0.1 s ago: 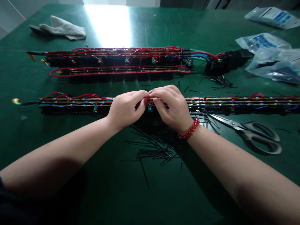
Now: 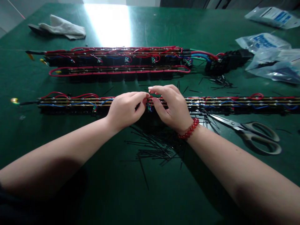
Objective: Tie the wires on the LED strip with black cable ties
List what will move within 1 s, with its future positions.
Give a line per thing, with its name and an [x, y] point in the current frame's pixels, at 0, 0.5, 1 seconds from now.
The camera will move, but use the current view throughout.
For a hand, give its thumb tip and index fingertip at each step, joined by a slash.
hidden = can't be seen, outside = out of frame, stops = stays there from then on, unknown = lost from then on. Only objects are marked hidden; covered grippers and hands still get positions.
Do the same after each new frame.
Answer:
black cable tie: [149, 96] [147, 103] [147, 105]
right hand: [155, 98]/[148, 92] [141, 129]/[142, 126] [141, 130]/[143, 129]

